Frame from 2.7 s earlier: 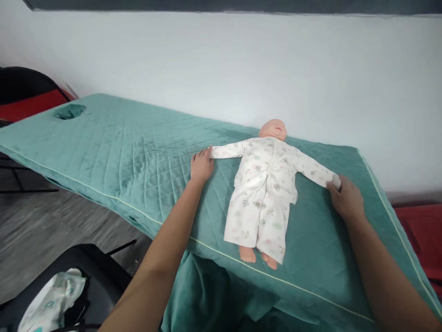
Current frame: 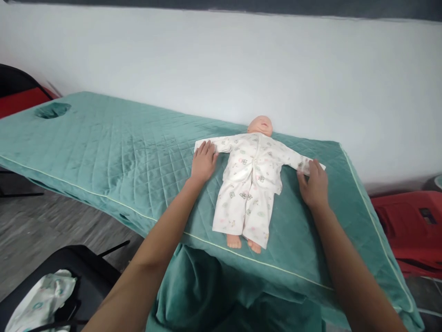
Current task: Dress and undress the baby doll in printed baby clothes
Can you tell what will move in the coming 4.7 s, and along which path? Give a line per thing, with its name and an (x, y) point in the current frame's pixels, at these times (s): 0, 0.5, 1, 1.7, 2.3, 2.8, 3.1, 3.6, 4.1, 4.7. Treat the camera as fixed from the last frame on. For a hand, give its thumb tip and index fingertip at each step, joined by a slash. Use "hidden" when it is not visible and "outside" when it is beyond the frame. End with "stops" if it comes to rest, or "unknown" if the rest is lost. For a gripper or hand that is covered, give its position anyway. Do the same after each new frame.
left hand: (218, 156)/(217, 146) (231, 187)/(230, 171) unknown
right hand: (298, 174)/(307, 162) (274, 187)/(276, 182) (279, 194)/(278, 192) (281, 198)/(282, 189) (273, 184)/(265, 179) (279, 193)/(272, 190) (279, 170)/(276, 165) (260, 138)/(254, 139) (261, 159)/(260, 144) (266, 247)/(262, 232)

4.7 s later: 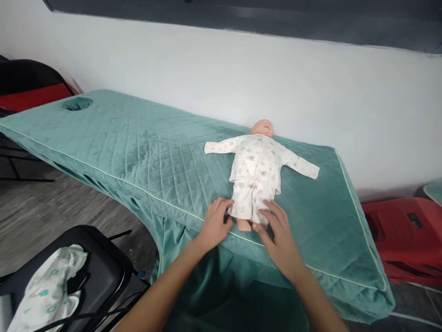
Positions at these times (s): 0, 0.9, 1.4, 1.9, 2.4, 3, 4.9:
left hand: (230, 215)/(235, 206) (223, 222)/(225, 222) (245, 229)/(253, 219) (247, 220)/(253, 217) (244, 231)/(248, 222) (232, 221)/(235, 221) (242, 139)/(247, 141)
right hand: (260, 226)/(258, 213) (251, 226)/(247, 228) (269, 231)/(271, 218) (269, 232)/(266, 229) (265, 238)/(263, 232) (251, 226)/(245, 218) (284, 152)/(281, 150)

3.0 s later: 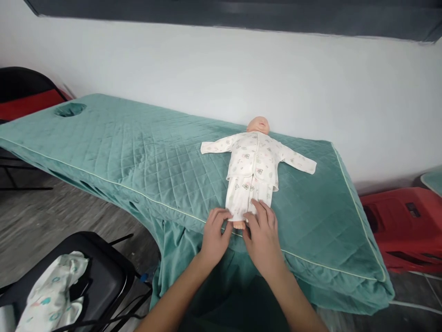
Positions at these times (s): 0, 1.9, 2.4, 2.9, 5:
left hand: (229, 220)/(233, 219) (237, 137)/(243, 139) (201, 135)/(205, 132) (205, 135)/(200, 129) (26, 278)/(26, 273)
right hand: (249, 224)/(243, 217) (280, 148)/(277, 146) (299, 155)/(297, 152) (315, 166)/(323, 159) (297, 213)/(303, 194)

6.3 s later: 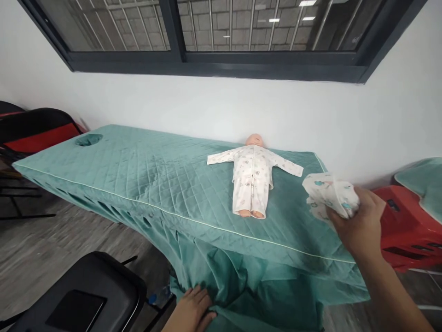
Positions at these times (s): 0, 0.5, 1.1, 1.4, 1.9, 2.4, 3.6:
white baby garment with teal prints: (278, 217) (305, 189) (284, 157) stops
left hand: (214, 312)/(211, 313) (232, 254)/(234, 260) (252, 146)/(255, 147) (251, 148)/(255, 146) (252, 148)/(255, 149) (254, 150)/(255, 153) (254, 162)/(252, 162)

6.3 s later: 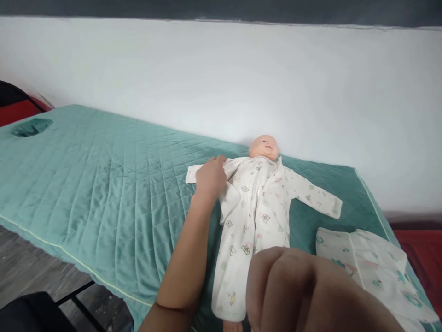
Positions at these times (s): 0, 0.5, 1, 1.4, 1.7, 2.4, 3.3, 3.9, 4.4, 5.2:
baby doll in printed romper: (256, 218) (256, 218) (256, 218) (256, 218) (256, 218) (256, 218) (256, 218) (256, 218) (257, 223) (265, 223)
white printed baby shirt: (266, 192) (269, 193) (274, 192) (273, 175) (273, 175) (292, 197) (218, 197) (222, 195) (218, 198) (225, 195)
left hand: (220, 169)/(226, 163) (261, 173)/(259, 177) (267, 179)/(273, 180) (255, 173)/(266, 169) (257, 173)/(267, 171) (239, 165)/(243, 162) (218, 168)/(220, 164) (217, 168)/(219, 163) (218, 166)/(219, 158) (208, 173)/(214, 171)

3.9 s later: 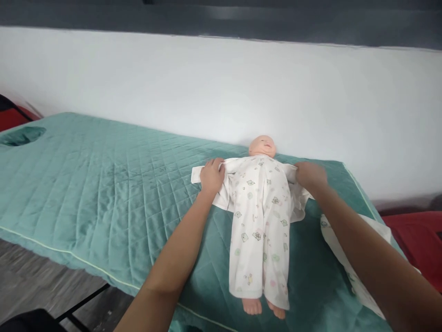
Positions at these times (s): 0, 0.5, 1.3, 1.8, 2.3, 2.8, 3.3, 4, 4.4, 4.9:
baby doll in printed romper: (261, 213) (262, 215) (270, 213) (266, 215) (261, 213) (263, 213) (262, 221) (247, 217) (243, 212) (249, 217)
white printed baby shirt: (227, 192) (224, 195) (230, 191) (227, 194) (225, 192) (225, 187) (291, 203) (288, 199) (290, 196) (297, 196)
left hand: (221, 166)/(223, 162) (222, 165)/(222, 157) (213, 172)/(219, 170) (217, 171)/(220, 161) (214, 172)/(219, 161) (285, 175)/(285, 176) (293, 171)/(289, 168) (290, 180)/(290, 179) (285, 173)/(288, 170) (279, 173)/(280, 168)
right hand: (300, 172)/(294, 168) (229, 169)/(227, 165) (242, 162)/(244, 162) (231, 167)/(227, 162) (289, 176)/(284, 166) (295, 181)/(289, 166) (302, 175)/(298, 167) (305, 181)/(301, 169) (314, 181)/(314, 171) (323, 177)/(324, 172)

